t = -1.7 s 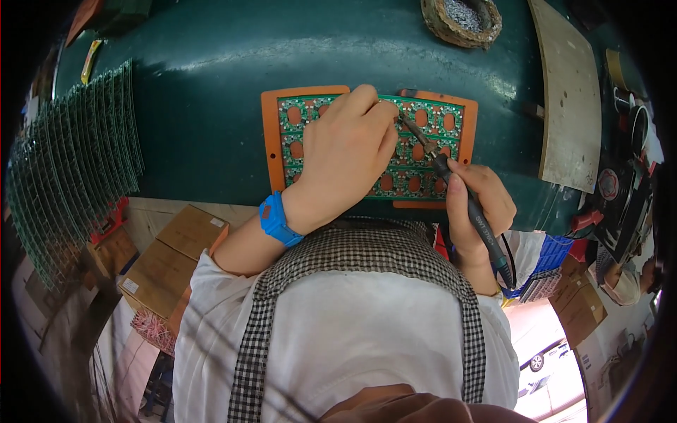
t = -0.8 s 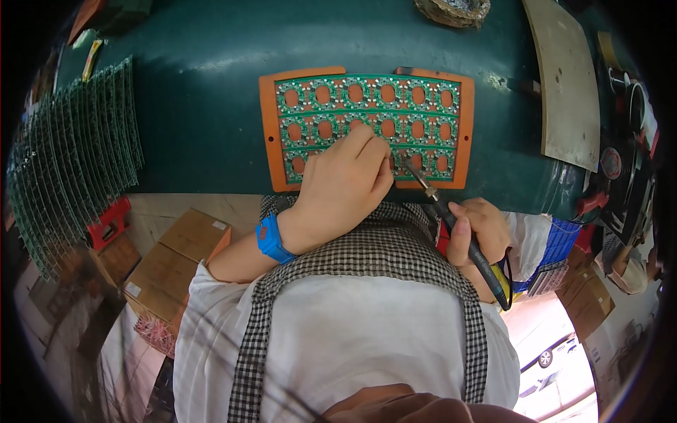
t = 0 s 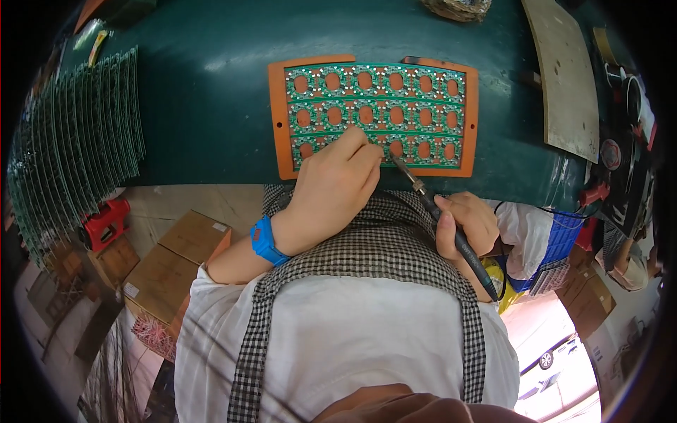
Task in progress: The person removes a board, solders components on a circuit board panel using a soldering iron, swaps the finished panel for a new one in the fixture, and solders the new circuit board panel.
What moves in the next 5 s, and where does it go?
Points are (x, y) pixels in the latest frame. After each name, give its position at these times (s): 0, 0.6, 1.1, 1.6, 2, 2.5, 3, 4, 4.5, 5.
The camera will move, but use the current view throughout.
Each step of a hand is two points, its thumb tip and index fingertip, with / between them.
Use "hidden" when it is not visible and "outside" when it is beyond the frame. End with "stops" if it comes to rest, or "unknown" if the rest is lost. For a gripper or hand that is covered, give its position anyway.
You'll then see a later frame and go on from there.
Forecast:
soldering iron: (439, 216) (444, 187) (463, 188) (468, 179) (453, 156) (455, 158) (439, 146) (430, 212) (415, 219) (428, 204)
thin solder wire: (384, 154) (382, 120) (352, 110) (372, 90) (382, 92) (369, 80) (371, 85) (375, 148) (357, 155) (344, 133)
left hand: (371, 163)/(375, 156) (374, 132)/(376, 124) (343, 119)/(343, 112) (361, 100)/(361, 91) (371, 100)/(375, 87) (360, 96)/(360, 84) (362, 97)/(361, 88) (361, 156)/(367, 148) (347, 164)/(350, 156) (339, 145)/(335, 140)
right hand: (442, 208)/(442, 201) (443, 178)/(443, 170) (467, 182)/(466, 173) (474, 178)/(472, 168) (450, 148)/(451, 136) (454, 150)/(458, 141) (434, 138)/(436, 124) (434, 203)/(435, 199) (418, 209)/(419, 203) (434, 200)/(434, 192)

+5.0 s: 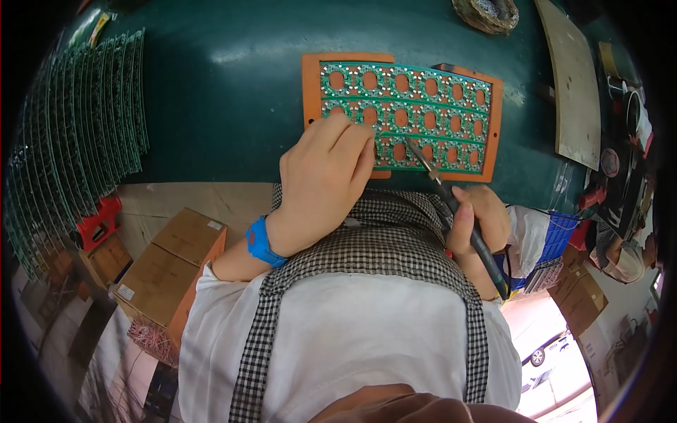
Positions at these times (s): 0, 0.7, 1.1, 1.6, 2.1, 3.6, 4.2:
soldering iron: (455, 207) (469, 175) (454, 155) (443, 147) (442, 182) (430, 218) (414, 220)
thin solder wire: (377, 134) (378, 98) (391, 92) (378, 86) (376, 114) (379, 148) (360, 153)
left hand: (370, 146)/(367, 141) (369, 115)/(370, 104) (380, 102)/(380, 96) (371, 92)/(367, 87) (368, 122)/(364, 118) (370, 153)/(365, 152) (349, 159)/(348, 154)
right hand: (460, 204)/(460, 197) (468, 166)/(468, 156) (453, 146)/(455, 137) (435, 138)/(437, 127) (438, 170)/(439, 166) (431, 205)/(431, 199) (417, 210)/(420, 205)

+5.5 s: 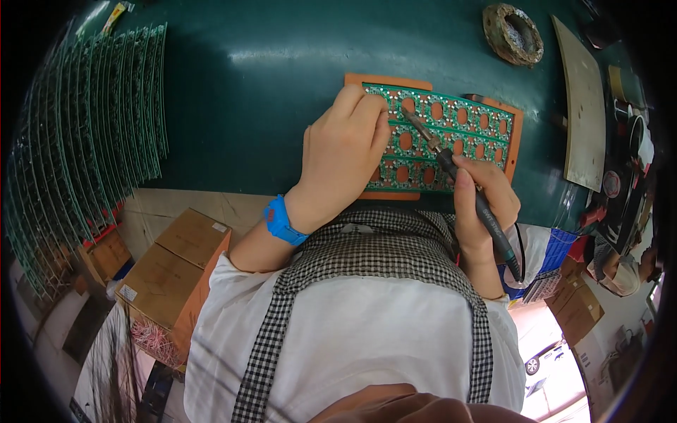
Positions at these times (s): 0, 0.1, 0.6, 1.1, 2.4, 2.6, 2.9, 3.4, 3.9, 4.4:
soldering iron: (461, 182) (460, 182) (447, 172) (446, 207) (443, 228) (438, 238) (427, 236) (417, 237) (435, 243) (436, 220)
thin solder wire: (389, 109) (392, 109) (383, 106) (381, 138) (374, 162) (376, 168) (379, 168) (363, 175) (346, 157) (357, 142)
left hand: (383, 118)/(381, 113) (385, 119)/(383, 114) (372, 110)/(371, 107) (366, 144)/(371, 134) (360, 173)/(363, 165) (360, 176)/(367, 165) (366, 179)/(371, 169) (352, 181)/(355, 172) (336, 163)/(337, 156) (343, 154)/(345, 146)
right hand: (457, 172)/(460, 159) (452, 171)/(455, 158) (442, 161)/(445, 151) (447, 197)/(446, 191) (448, 225)/(447, 213) (441, 231)/(440, 219) (430, 227)/(428, 216) (419, 229)/(418, 221) (440, 234)/(438, 224) (436, 212)/(437, 199)

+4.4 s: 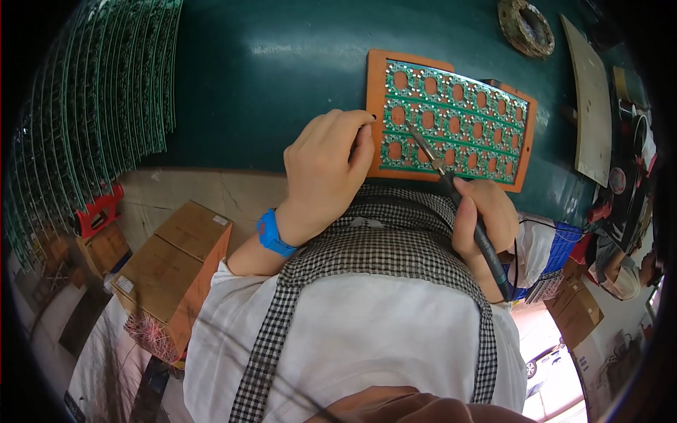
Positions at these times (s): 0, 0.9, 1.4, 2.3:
soldering iron: (459, 201) (468, 163) (451, 154) (552, 140)
thin solder wire: (378, 121) (376, 93) (388, 88) hidden
left hand: (363, 132)/(366, 123) (367, 103)/(366, 95) (379, 97)/(381, 89) (385, 121)/(376, 123)
right hand: (459, 193)/(460, 179) (466, 151)/(464, 140) (443, 145)/(447, 131) (541, 127)/(548, 108)

